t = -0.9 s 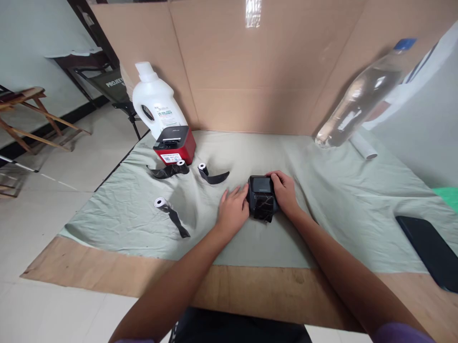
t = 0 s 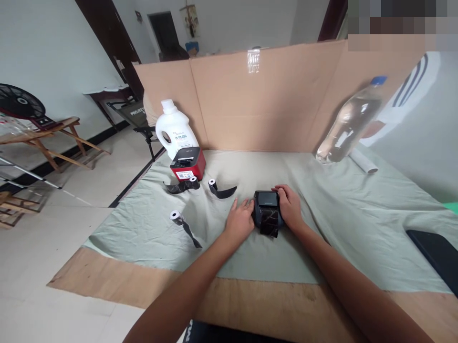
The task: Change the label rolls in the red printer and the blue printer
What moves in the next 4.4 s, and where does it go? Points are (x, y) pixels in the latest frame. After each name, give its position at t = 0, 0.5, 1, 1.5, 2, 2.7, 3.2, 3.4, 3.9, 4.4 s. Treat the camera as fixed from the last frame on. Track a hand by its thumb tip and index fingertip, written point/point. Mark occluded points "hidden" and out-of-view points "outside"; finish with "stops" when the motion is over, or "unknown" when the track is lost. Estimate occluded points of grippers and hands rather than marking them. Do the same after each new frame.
black label roll with white end: (194, 183) (194, 183) (194, 183) (194, 183) (194, 183) (194, 183) (193, 182) (193, 181) (246, 183) (267, 198)
black label roll with white end: hidden hidden (268, 203) (270, 200) (269, 200) (200, 202) stops
left hand: (248, 217)/(256, 202) (252, 210)/(257, 201) (252, 204)/(255, 189) (265, 199)/(267, 198) (265, 203)/(267, 198) (196, 206)/(196, 200) (191, 187)/(193, 178) (196, 186)/(195, 179) (248, 179)/(234, 179) (274, 218)/(252, 196)
right hand: (281, 189)/(273, 189) (282, 189)/(276, 190) (285, 187)/(278, 186) (285, 187)/(278, 186) (284, 187)/(278, 186) (284, 185)/(277, 185) (283, 186)/(278, 186) (284, 186)/(278, 186) (285, 177)/(278, 175) (274, 197)/(270, 193)

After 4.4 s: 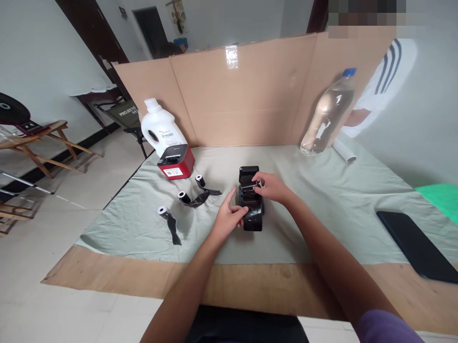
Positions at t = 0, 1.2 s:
left hand: (252, 205)/(235, 187) (252, 208)/(250, 203)

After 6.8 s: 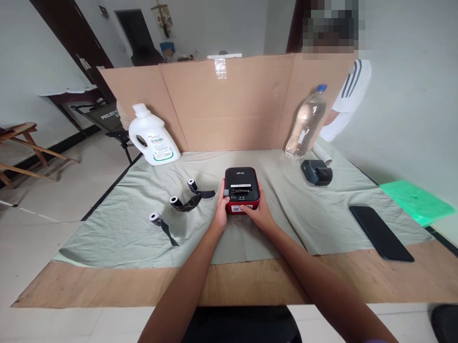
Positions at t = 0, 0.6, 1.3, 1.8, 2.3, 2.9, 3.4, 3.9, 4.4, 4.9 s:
black label roll with white end: (155, 219) (155, 219) (155, 219) (155, 219) (155, 219) (155, 219) (153, 219) (214, 174) (239, 180) (241, 187)
thin black label roll with wide core: hidden hidden hidden (239, 177) (180, 191) (163, 209) (170, 213) (176, 216) stops
left hand: (229, 197)/(226, 181) (227, 190)/(227, 181) (220, 190)/(225, 182) stops
right hand: (240, 206)/(256, 180) (240, 206)/(257, 180) (259, 174)/(253, 178) (243, 186)/(240, 187) (174, 194)/(180, 194) (161, 214)/(169, 207) (149, 224)/(153, 219) (211, 178)/(214, 172) (244, 179)/(245, 176) (247, 180)/(245, 178)

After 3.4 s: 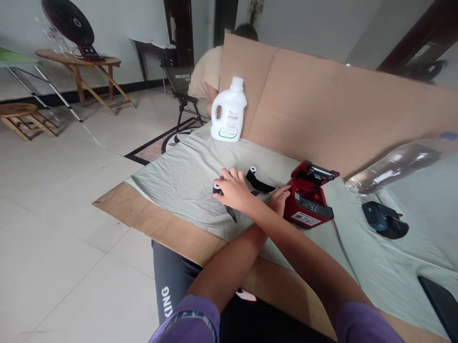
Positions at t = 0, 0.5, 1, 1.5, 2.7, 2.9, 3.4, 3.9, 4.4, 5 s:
black label roll with white end: (217, 189) (315, 177) (306, 191) (307, 198) hidden hidden hidden hidden hidden hidden
right hand: (216, 192)/(218, 189) (323, 181)/(317, 176) (316, 193)/(317, 191) (316, 195)/(312, 192) (325, 202)/(321, 186) (328, 203)/(322, 187) (326, 204)/(323, 186) (334, 201)/(322, 188) (327, 204)/(322, 188) (306, 216)/(322, 195)

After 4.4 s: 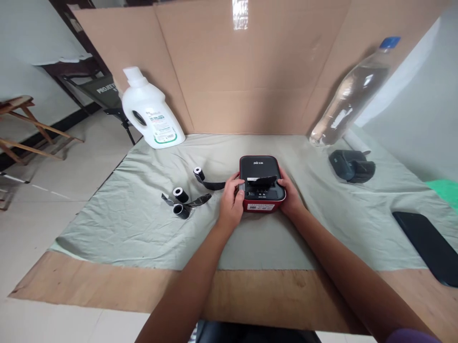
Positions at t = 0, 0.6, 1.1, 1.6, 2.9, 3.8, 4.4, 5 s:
dark blue label printer: (351, 166) (351, 166) (351, 166) (351, 166) (343, 168) (254, 192) stops
red label printer with black lid: (261, 183) (259, 179) (164, 141) (168, 150) stops
left hand: (240, 190)/(244, 183) (240, 169)/(242, 157) (142, 129)/(152, 129) (150, 145)/(160, 144) (146, 192)/(154, 188) (136, 199)/(142, 199) (217, 202)/(217, 197) (240, 188)/(241, 189)
right hand: (276, 180)/(271, 162) (260, 201)/(268, 172) (166, 159)/(172, 138) (169, 162)/(173, 148) (329, 165)/(352, 155) (238, 193)/(259, 172) (259, 169)/(254, 173) (259, 169)/(252, 175)

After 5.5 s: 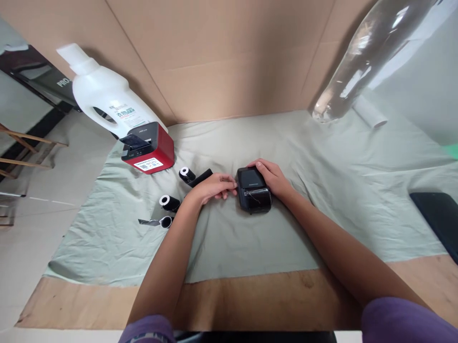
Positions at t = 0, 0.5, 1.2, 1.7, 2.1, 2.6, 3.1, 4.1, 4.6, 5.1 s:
dark blue label printer: (253, 189) (251, 188) (250, 191) (251, 190) (251, 190) (252, 190) (253, 189) (238, 201) stops
black label roll with white end: hidden hidden hidden hidden hidden (251, 183) (251, 183) (240, 158) (175, 207) (131, 239)
left hand: (238, 188)/(236, 188) (239, 187)/(236, 187) (238, 188)/(236, 187) (237, 186)/(235, 188) (239, 180)/(235, 186) (240, 167)/(231, 185) (232, 174)/(229, 190) (230, 173)/(232, 161) (232, 194)/(233, 178) (237, 199)/(238, 185)
right hand: (256, 163)/(249, 169) (255, 162)/(248, 170) (255, 161)/(248, 169) (257, 161)/(248, 169) (259, 159)/(250, 166) (269, 157)/(256, 155) (258, 157)/(254, 160) (238, 165)/(245, 154) (110, 258)/(108, 254) (177, 180)/(184, 173)

